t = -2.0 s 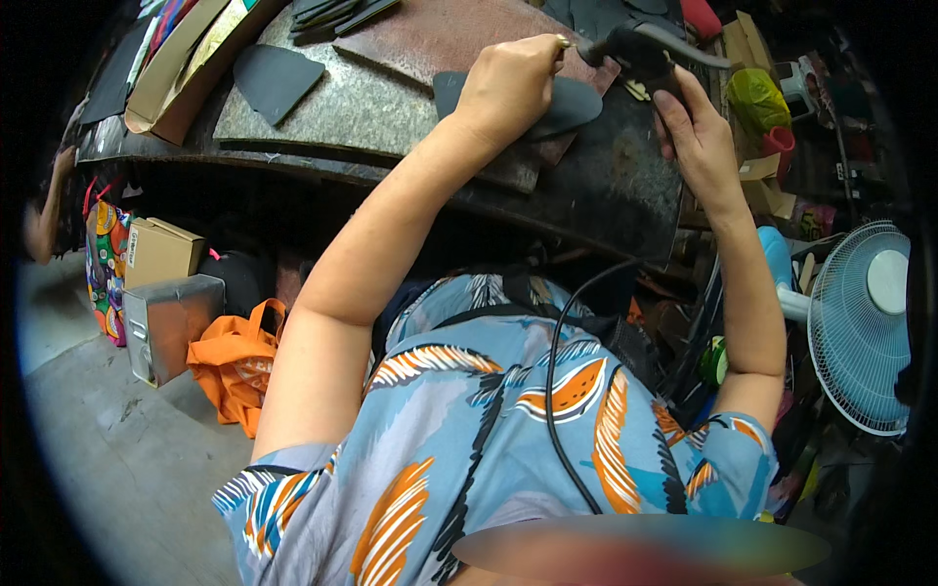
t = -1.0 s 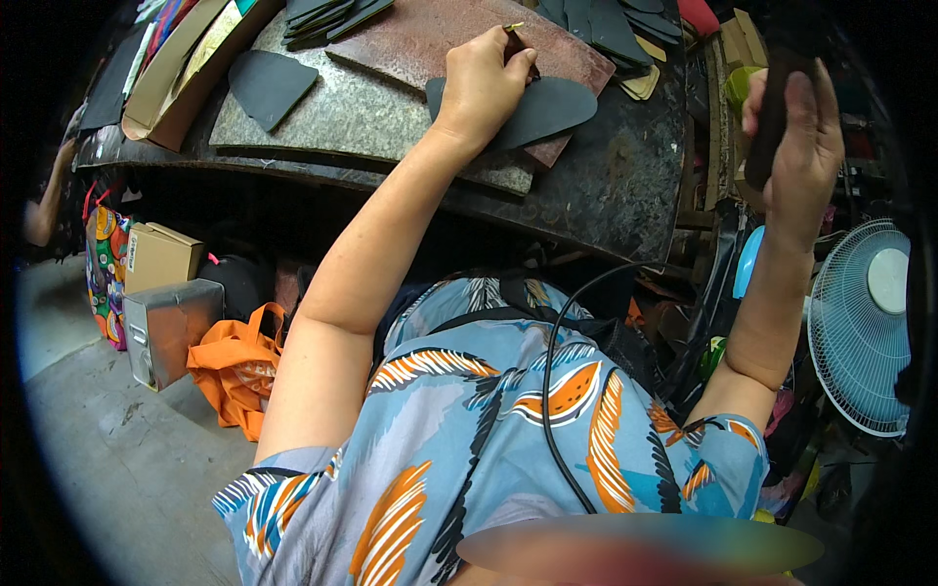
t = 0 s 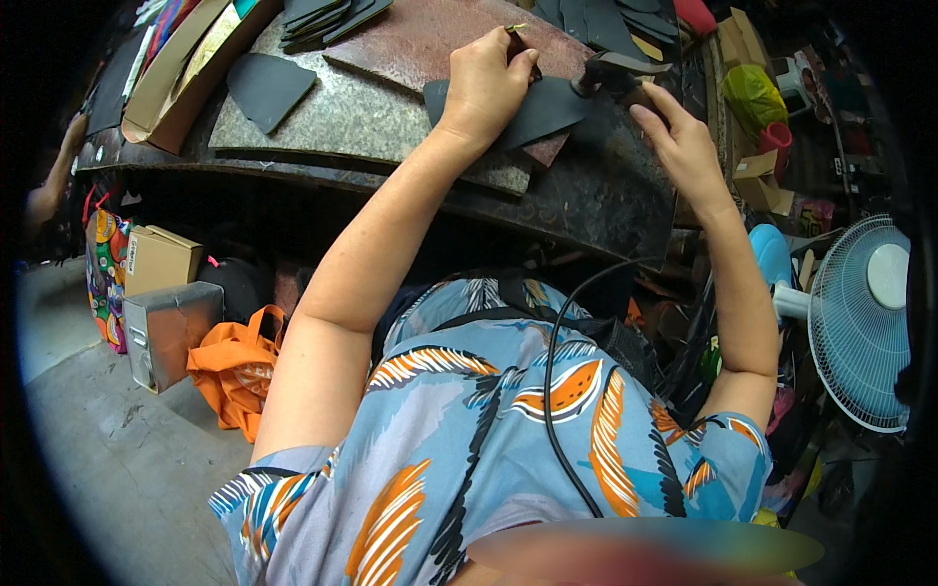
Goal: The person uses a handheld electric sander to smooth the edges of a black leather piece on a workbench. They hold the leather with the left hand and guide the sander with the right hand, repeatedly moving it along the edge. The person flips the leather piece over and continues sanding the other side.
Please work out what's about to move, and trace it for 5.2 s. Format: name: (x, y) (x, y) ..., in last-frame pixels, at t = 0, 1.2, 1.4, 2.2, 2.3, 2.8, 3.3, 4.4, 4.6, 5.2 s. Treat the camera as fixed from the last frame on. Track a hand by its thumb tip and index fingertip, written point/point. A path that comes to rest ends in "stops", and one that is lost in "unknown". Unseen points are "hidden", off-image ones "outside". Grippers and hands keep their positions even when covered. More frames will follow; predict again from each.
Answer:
claw hammer with dark handle: (627, 89) (705, 50) (656, 70) (734, 57) (755, 72) (622, 97) (616, 98) (614, 94) (696, 56) (754, 78)
small metal punch tool: (520, 45) (550, 42) (571, 55) (560, 46) (576, 50) (529, 41) (516, 41) (525, 41) (543, 39) (564, 43)
black leather insole-shaped piece: (526, 113) (536, 113) (560, 107) (542, 112) (559, 111) (519, 106) (507, 113) (514, 112) (527, 109) (542, 108)
left hand: (536, 53)/(523, 52) (558, 56)/(550, 51) (570, 64)/(564, 56) (564, 59)/(558, 51) (571, 64)/(566, 55) (539, 53)/(535, 42) (529, 51)/(525, 45) (541, 48)/(532, 44) (554, 53)/(542, 47) (551, 58)/(554, 50)
right hand: (634, 107)/(641, 84) (699, 79)/(695, 42) (660, 92)/(658, 60) (719, 81)/(714, 39) (724, 84)/(724, 37) (634, 119)/(638, 96) (626, 118)/(630, 98) (620, 116)/(629, 90) (699, 89)/(697, 51) (739, 91)/(725, 50)

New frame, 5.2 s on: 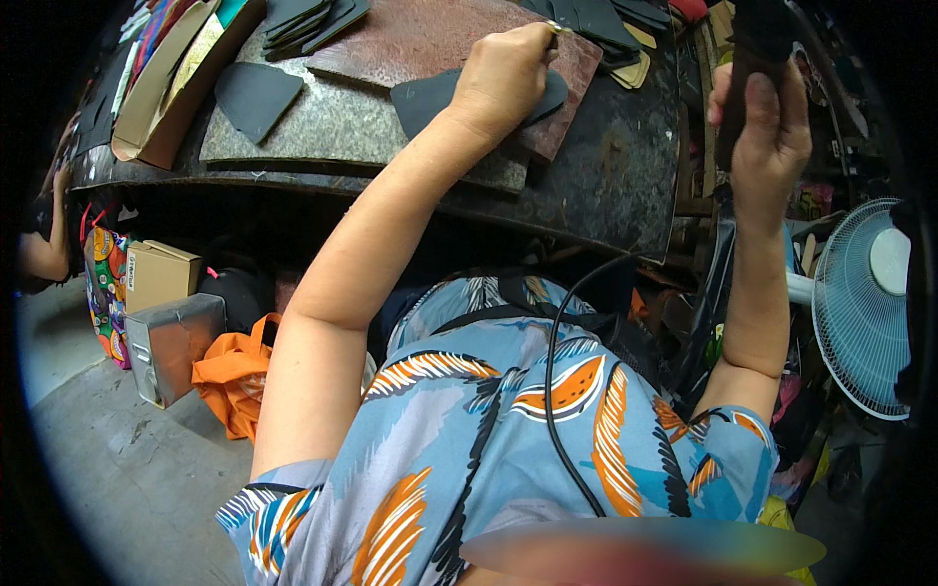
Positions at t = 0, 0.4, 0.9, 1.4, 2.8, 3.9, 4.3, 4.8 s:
claw hammer with dark handle: (752, 66) (612, 89) (672, 47) (612, 92) (625, 100) (591, 79) (592, 80) (620, 39)
small metal punch tool: (554, 35) (517, 33) (532, 33) (520, 32) (448, 52) (472, 29) (473, 26) (523, 25)
black leather insole-shaped piece: (535, 103) (514, 105) (517, 106) (511, 107) (487, 107) (537, 128) stops
left hand: (542, 51)/(545, 43) (535, 39)/(529, 37) (546, 42)/(537, 37) (535, 38)/(526, 36) (460, 57)/(457, 51) (488, 31)/(487, 29) (489, 30)/(489, 30) (521, 33)/(514, 25)
right hand: (737, 80)/(721, 37) (622, 112)/(625, 89) (682, 79)/(675, 42) (625, 111)/(629, 85) (635, 93)/(617, 104) (600, 101)/(605, 81) (600, 100)/(605, 80) (622, 60)/(621, 36)

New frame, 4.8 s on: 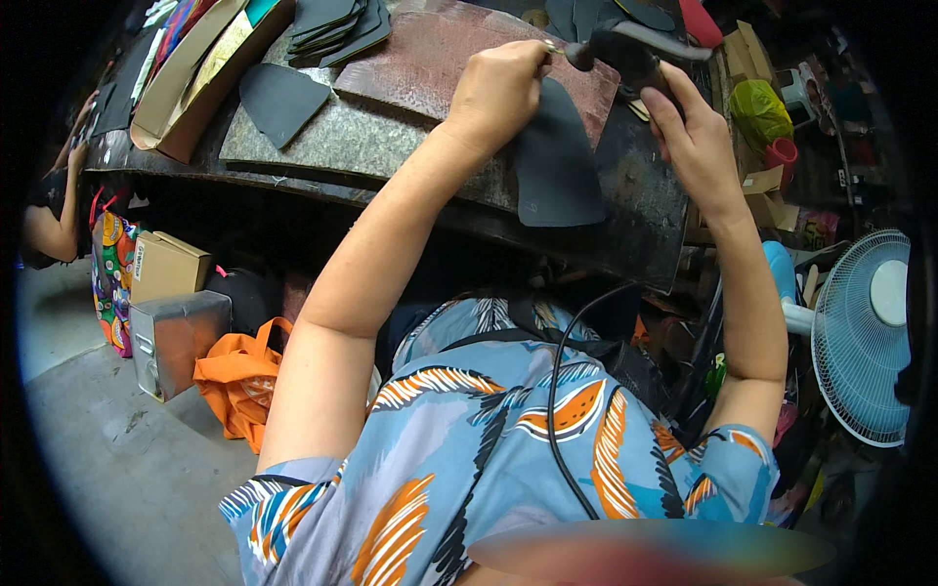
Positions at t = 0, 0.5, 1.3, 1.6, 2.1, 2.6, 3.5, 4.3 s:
claw hammer with dark handle: (642, 73) (613, 110) (632, 89) (620, 110) (631, 96) (619, 111) (658, 85) (614, 128)
small metal punch tool: (550, 53) (509, 46) (531, 45) (512, 42) (522, 45) (526, 45) (561, 55) (496, 61)
left hand: (547, 60)/(541, 51) (521, 48)/(523, 50) (541, 53)/(535, 44) (528, 43)/(526, 46) (536, 53)/(529, 47) (538, 50)/(530, 47) (556, 68)/(554, 63) (511, 66)/(509, 64)
right hand: (644, 95)/(643, 70) (625, 132)/(629, 109) (638, 113)/(643, 87) (627, 129)/(633, 107) (644, 114)/(645, 87) (627, 133)/(632, 105) (656, 109)/(658, 85) (623, 149)/(624, 122)

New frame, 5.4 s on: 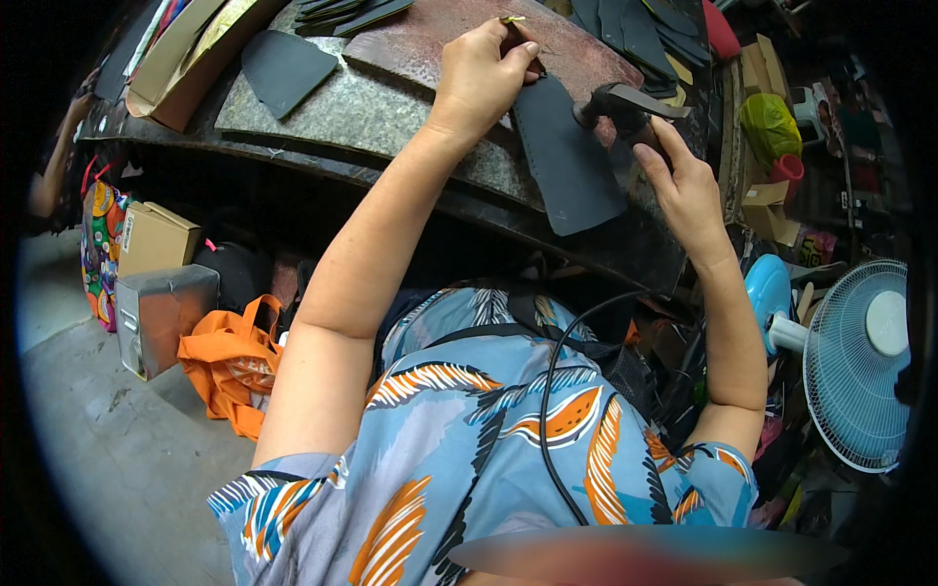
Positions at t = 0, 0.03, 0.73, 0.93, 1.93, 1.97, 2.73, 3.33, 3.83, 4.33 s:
claw hammer with dark handle: (635, 123) (635, 123) (667, 95) (634, 121) (636, 132) (636, 131) (669, 105) (640, 126) (658, 115) (683, 108)
small metal punch tool: (519, 38) (519, 38) (553, 42) (524, 38) (527, 43) (526, 42) (581, 69) (545, 49) (559, 54) (560, 54)
left hand: (536, 45)/(533, 43) (536, 45)/(534, 44) (555, 57)/(548, 53) (542, 46)/(539, 42) (548, 56)/(545, 53) (547, 57)/(544, 53) (578, 78)/(571, 69) (559, 63)/(553, 52) (565, 66)/(563, 57) (566, 68)/(567, 58)
right hand: (641, 151)/(648, 121) (640, 151)/(649, 123) (669, 120)/(674, 93) (639, 147)/(647, 117) (647, 155)/(652, 129) (646, 155)/(652, 128) (673, 125)/(675, 97) (646, 149)/(654, 117) (658, 146)/(662, 122) (686, 144)/(684, 112)

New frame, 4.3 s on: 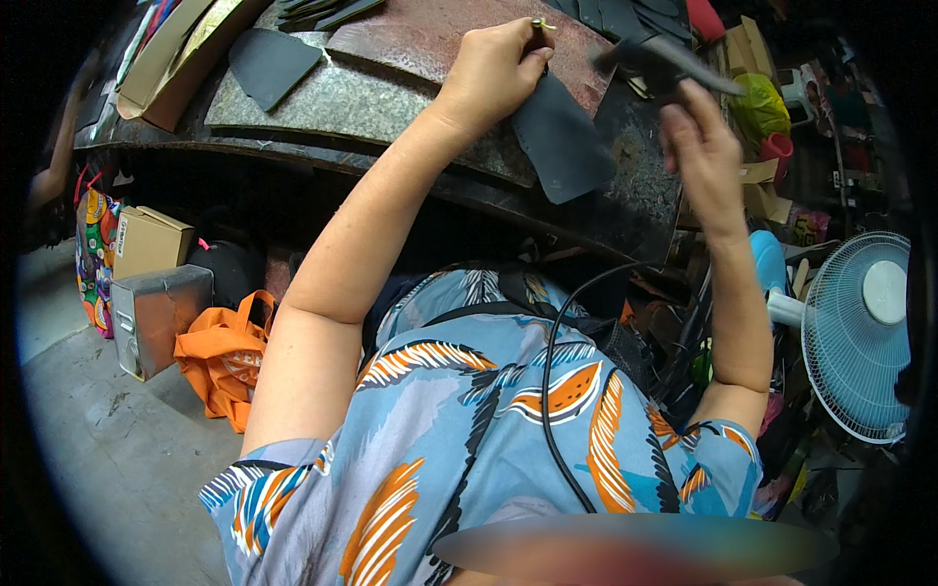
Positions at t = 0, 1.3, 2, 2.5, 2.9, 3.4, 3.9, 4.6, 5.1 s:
claw hammer with dark handle: (663, 81) (654, 95) (627, 102) (641, 84) (628, 97) (647, 81) (633, 91) (631, 102) (674, 74)
small metal punch tool: (538, 35) (545, 42) (509, 34) (531, 37) (513, 34) (535, 38) (525, 35) (521, 34) (581, 54)
black leather insole-shaped piece: (561, 138) (565, 130) (550, 118) (557, 117) (553, 115) (560, 116) (557, 113) (556, 115) (571, 118)
left hand: (544, 48)/(545, 39) (538, 55)/(541, 46) (525, 44)/(519, 34) (538, 47)/(532, 39) (527, 45)/(523, 39) (541, 48)/(538, 37) (539, 48)/(532, 42) (537, 44)/(535, 40) (564, 66)/(563, 57)
right hand: (667, 114)/(664, 86) (663, 125)/(663, 99) (641, 119)/(644, 92) (644, 108)/(648, 81) (637, 119)/(644, 92) (646, 110)/(650, 83) (644, 112)/(653, 85) (638, 127)/(644, 104) (701, 90)/(685, 60)

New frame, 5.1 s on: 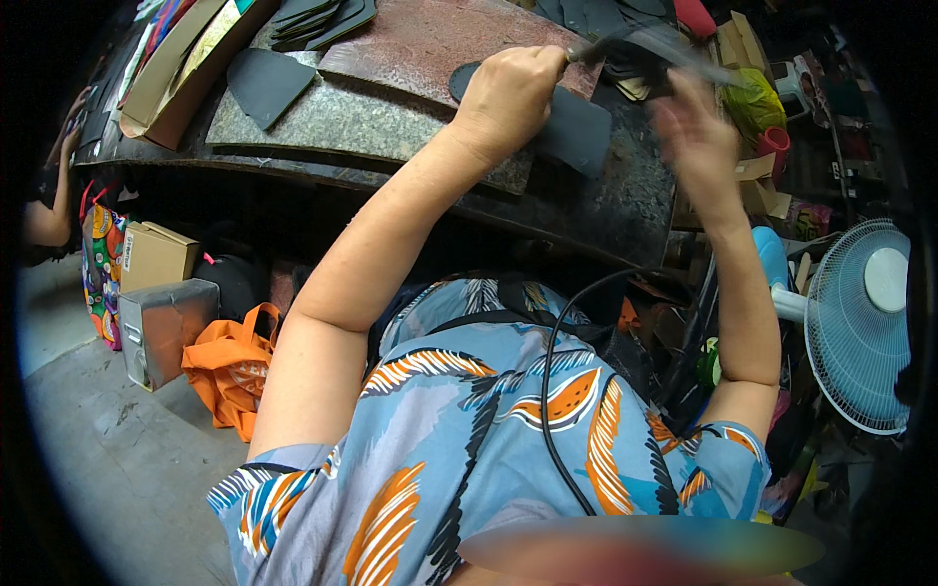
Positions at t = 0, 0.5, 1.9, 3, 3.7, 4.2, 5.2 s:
claw hammer with dark handle: (657, 73) (622, 100) (629, 103) (795, 124) (616, 55) (539, 60) (545, 55)
small metal punch tool: (566, 60) (524, 48) (532, 47) (573, 57) (539, 41) (457, 75) outside
black leather insole-shaped piece: (560, 125) (548, 123) (551, 124) (566, 125) (556, 117) (494, 107) outside
left hand: (550, 73)/(549, 64) (533, 57)/(530, 51) (547, 56)/(543, 53) (573, 71)/(566, 60) (554, 49)/(550, 48) (475, 119)/(439, 94) outside
right hand: (683, 87)/(667, 59) (632, 120)/(638, 95) (638, 129)/(641, 105) (780, 112)/(771, 63) (622, 61)/(623, 55) (545, 64)/(542, 54) (549, 45)/(550, 68)

